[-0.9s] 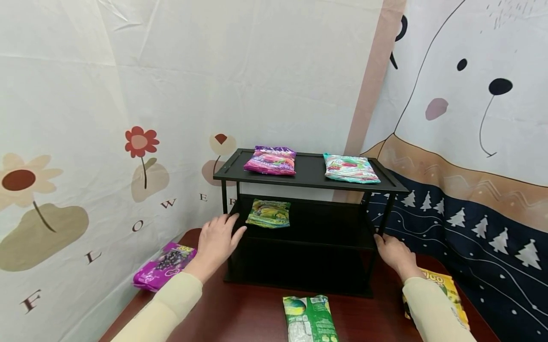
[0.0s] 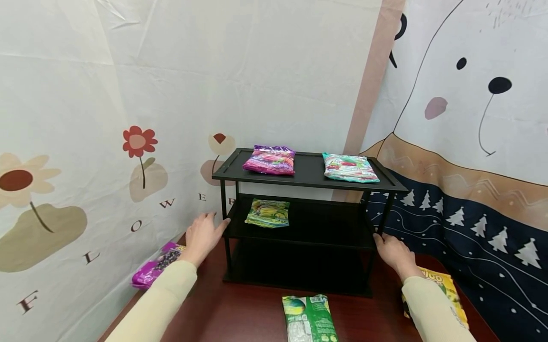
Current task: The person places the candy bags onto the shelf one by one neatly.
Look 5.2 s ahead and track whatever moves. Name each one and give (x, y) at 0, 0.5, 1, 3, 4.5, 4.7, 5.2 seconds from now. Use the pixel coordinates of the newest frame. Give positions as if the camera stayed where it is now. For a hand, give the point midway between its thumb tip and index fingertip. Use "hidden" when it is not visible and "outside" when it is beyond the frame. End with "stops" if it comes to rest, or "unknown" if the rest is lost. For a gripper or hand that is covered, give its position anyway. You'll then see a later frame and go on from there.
green Fox's candy bag: (309, 320) (309, 320) (309, 320) hidden (307, 302) (320, 320) (320, 322)

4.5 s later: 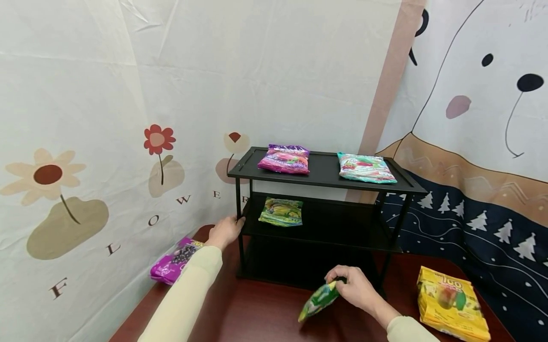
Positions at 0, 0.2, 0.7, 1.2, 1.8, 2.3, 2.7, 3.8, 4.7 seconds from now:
green Fox's candy bag: (319, 301) (333, 320) (332, 322) (331, 321) (331, 320) (332, 321) (332, 321) (325, 308) (319, 282)
right hand: (325, 286) (330, 288) (327, 307) (321, 312) (325, 306) (343, 321) (339, 322) (323, 298) (322, 272)

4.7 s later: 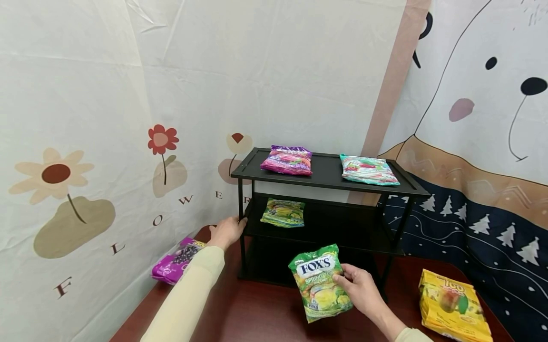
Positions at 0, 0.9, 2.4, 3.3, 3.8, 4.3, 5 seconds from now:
green Fox's candy bag: (321, 283) (336, 252) (353, 234) (353, 233) (354, 231) (353, 228) (353, 227)
right hand: (324, 273) (343, 243) (356, 227) (343, 247) stops

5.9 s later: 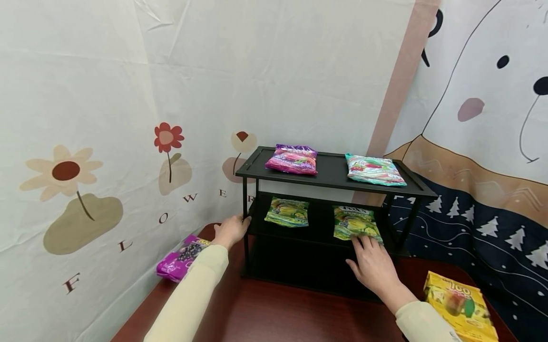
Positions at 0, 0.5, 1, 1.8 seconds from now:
right hand: (342, 249) (343, 250) (344, 252) (358, 284)

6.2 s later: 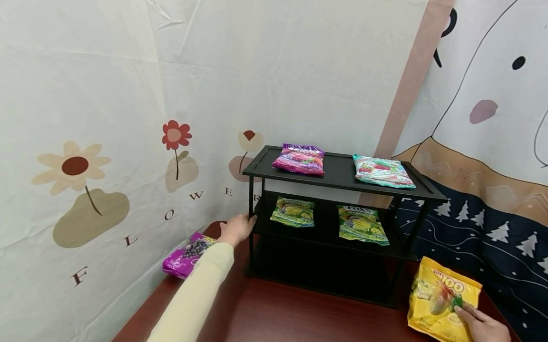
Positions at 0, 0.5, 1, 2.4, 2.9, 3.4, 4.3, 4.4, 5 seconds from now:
yellow mango candy bag: hidden hidden (421, 304) (362, 288) (353, 282) (354, 282) (354, 274) stops

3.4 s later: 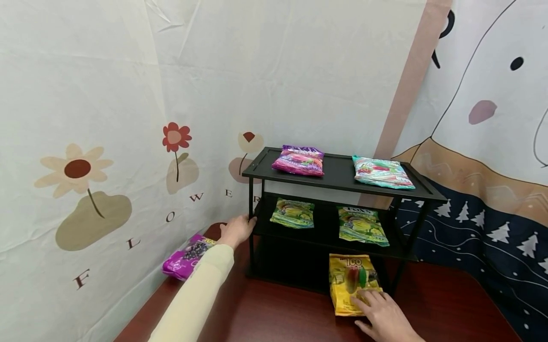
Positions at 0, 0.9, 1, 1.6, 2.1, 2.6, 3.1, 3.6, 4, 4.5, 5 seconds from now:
yellow mango candy bag: (355, 283) (354, 276) (354, 276) (355, 275) (354, 272) stops
right hand: (346, 313) (344, 299) (344, 302) (343, 312) (341, 307) (340, 305) (340, 301) (348, 283) (390, 249) (403, 240) (402, 251)

